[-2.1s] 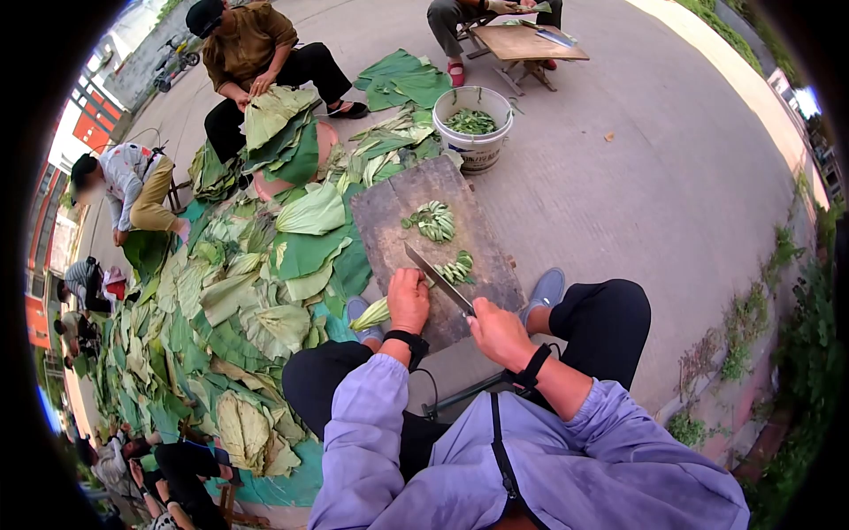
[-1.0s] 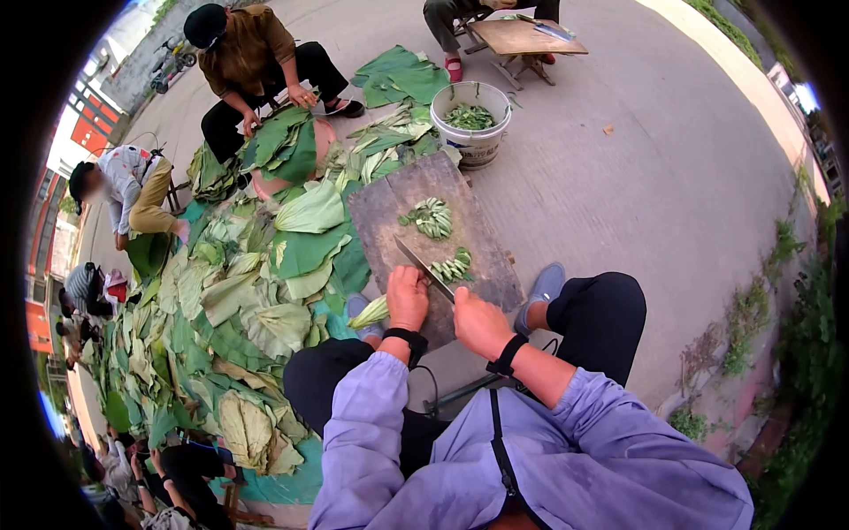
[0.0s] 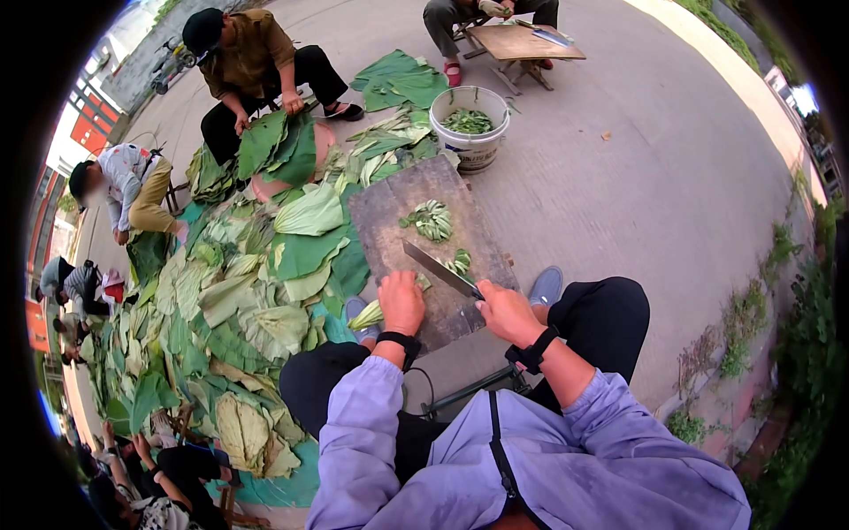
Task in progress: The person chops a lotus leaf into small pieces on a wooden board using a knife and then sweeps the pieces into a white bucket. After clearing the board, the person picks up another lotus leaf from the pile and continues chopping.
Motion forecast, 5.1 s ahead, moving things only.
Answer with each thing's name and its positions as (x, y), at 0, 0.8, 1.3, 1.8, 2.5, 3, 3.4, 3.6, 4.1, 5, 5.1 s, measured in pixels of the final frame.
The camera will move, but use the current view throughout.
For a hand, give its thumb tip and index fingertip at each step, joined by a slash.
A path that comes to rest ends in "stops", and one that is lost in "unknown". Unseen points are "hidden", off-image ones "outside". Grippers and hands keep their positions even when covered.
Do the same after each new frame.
left hand: (419, 282)/(415, 273) (431, 273)/(428, 264) (431, 273)/(430, 268) stops
right hand: (479, 301)/(483, 289) (485, 299)/(486, 284) (489, 316)/(493, 301) (491, 320)/(495, 310) (488, 317)/(497, 311) (492, 318)/(494, 305) (488, 316)/(491, 302) (488, 318)/(492, 304) (484, 312)/(487, 301) (488, 306)/(498, 301) (487, 308)/(496, 302)

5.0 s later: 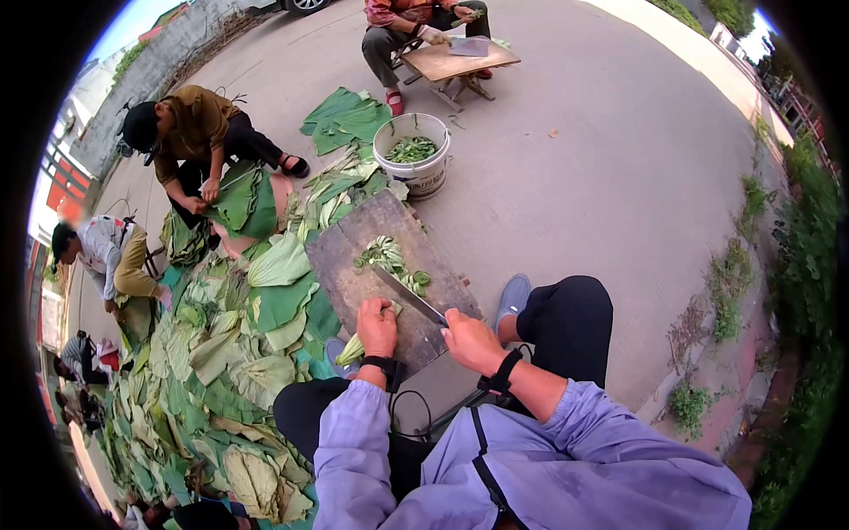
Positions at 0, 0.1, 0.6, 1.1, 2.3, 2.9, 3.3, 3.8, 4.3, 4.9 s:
steel cleaver with black handle: (410, 295) (408, 299) (407, 307) (398, 305) (402, 309) (394, 306) (384, 296) (396, 299) (397, 309) (390, 304)
right hand: (445, 328)/(454, 322) (444, 330)/(453, 323) (444, 336)/(453, 328) (442, 334)/(443, 326) (439, 337)/(448, 328) (438, 335)/(439, 327) (424, 325)/(428, 319) (432, 326)/(439, 319) (436, 336)/(444, 329) (434, 330)/(436, 324)

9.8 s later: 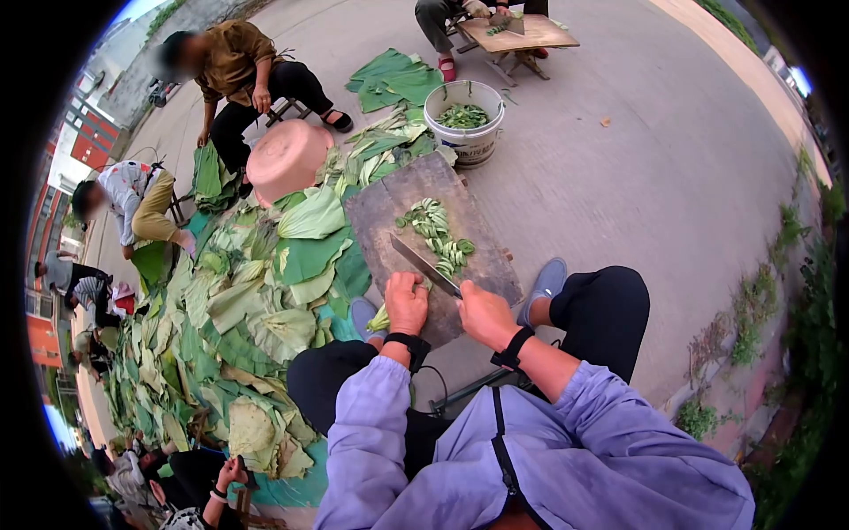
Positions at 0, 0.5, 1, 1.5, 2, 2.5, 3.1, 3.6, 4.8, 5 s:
steel cleaver with black handle: (427, 268) (432, 280) (429, 279) (421, 275) (422, 271) (433, 281) (432, 288) (422, 282) (427, 272) (434, 266)
right hand: (461, 299)/(469, 295) (468, 313)/(478, 306) (465, 313)/(474, 308) (462, 307)/(464, 301) (458, 302)/(465, 298) (469, 314)/(479, 308) (472, 323)/(478, 317) (466, 316)/(468, 309) (465, 300)/(476, 289) (474, 299)/(484, 291)

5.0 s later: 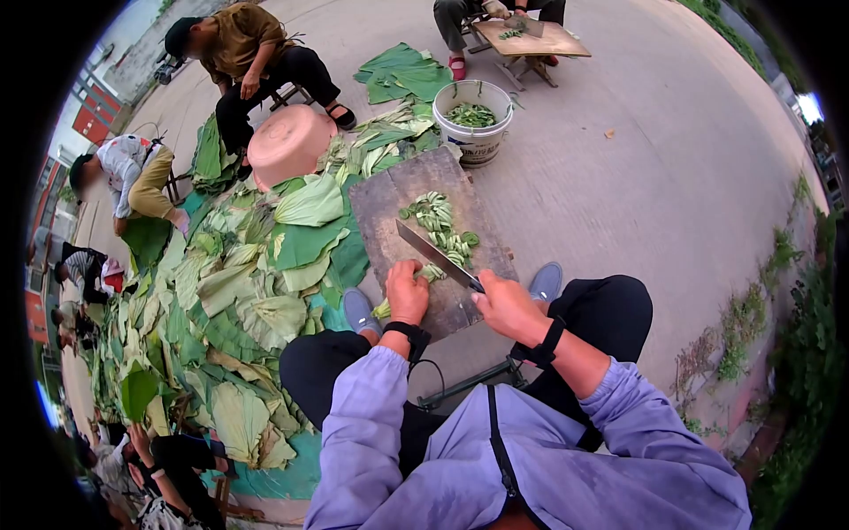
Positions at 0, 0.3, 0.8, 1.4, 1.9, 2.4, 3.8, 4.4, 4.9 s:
steel cleaver with black handle: (439, 258) (462, 260) (487, 261) (459, 261) (448, 261) (427, 237) (460, 271) (452, 267) (452, 271)
right hand: (477, 294)/(487, 287) (492, 301)/(500, 294) (501, 303)/(509, 295) (494, 299)/(505, 290) (490, 282)/(496, 272) (474, 251)/(479, 243) (494, 311)/(502, 301) (488, 299)/(495, 290) (485, 308)/(493, 299)

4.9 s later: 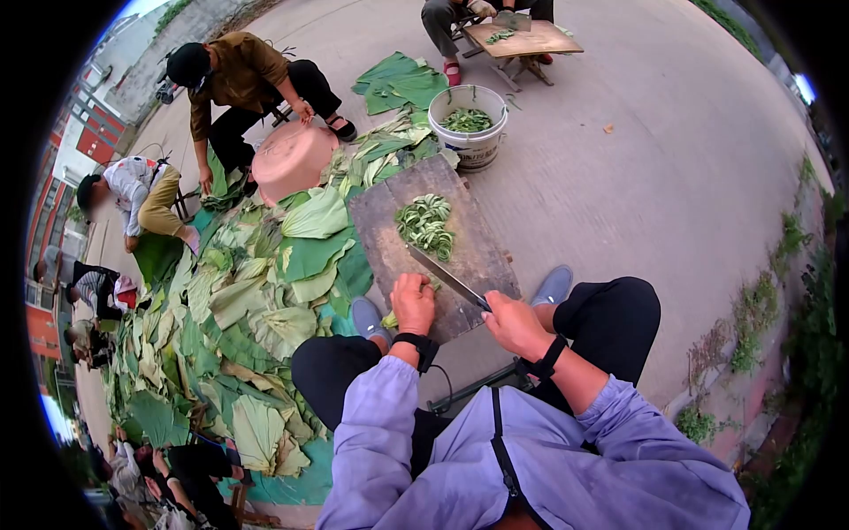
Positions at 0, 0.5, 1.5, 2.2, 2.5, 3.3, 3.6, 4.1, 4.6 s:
steel cleaver with black handle: (448, 277) (450, 287) (443, 284) (443, 276) (448, 282) (445, 289) (440, 284) (430, 276) (444, 277)
right hand: (483, 311)/(491, 302) (487, 322)/(496, 314) (489, 322)/(489, 313) (479, 311)/(486, 306) (485, 316)/(493, 311) (485, 322)/(492, 318) (484, 320)/(487, 314) (470, 311)/(474, 305) (478, 312)/(487, 307)

